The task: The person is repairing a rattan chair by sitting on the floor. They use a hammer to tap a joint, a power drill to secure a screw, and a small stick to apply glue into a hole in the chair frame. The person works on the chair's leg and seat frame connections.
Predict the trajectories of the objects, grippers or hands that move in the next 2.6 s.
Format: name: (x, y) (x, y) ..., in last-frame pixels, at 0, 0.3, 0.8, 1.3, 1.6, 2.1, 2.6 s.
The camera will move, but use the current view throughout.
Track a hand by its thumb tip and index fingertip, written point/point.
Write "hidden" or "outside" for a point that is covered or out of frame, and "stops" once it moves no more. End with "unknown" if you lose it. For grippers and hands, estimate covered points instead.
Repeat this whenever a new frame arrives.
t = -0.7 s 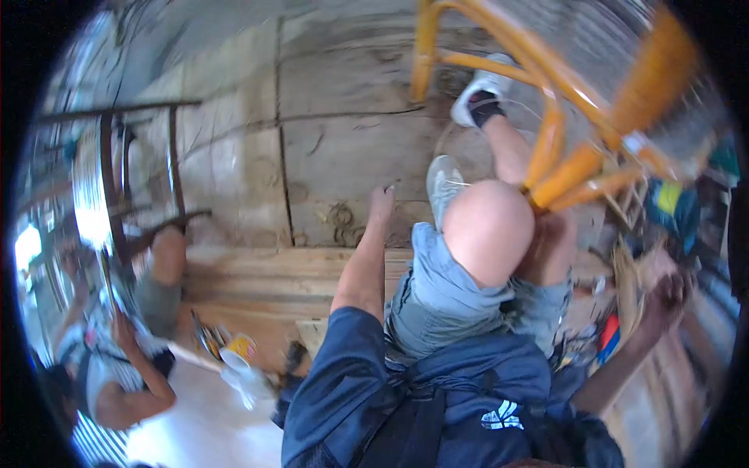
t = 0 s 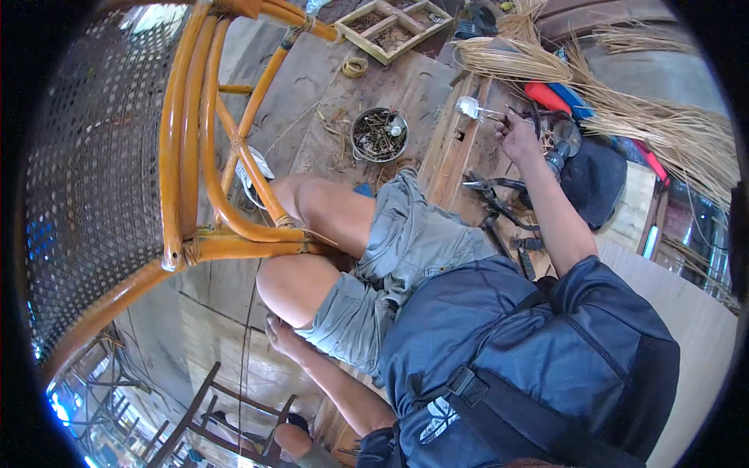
left hand: (269, 318)/(271, 313) (244, 313)/(238, 308) (249, 294)/(240, 294) (248, 295)/(240, 294) (248, 293)/(239, 292) (255, 294)/(245, 292) (260, 297)/(252, 293)
right hand: (508, 113)/(505, 115) (495, 131)/(490, 131) (489, 73)/(488, 67) (499, 73)/(497, 65) (524, 91)/(526, 86) (521, 87)/(520, 77) (301, 134)/(307, 144)

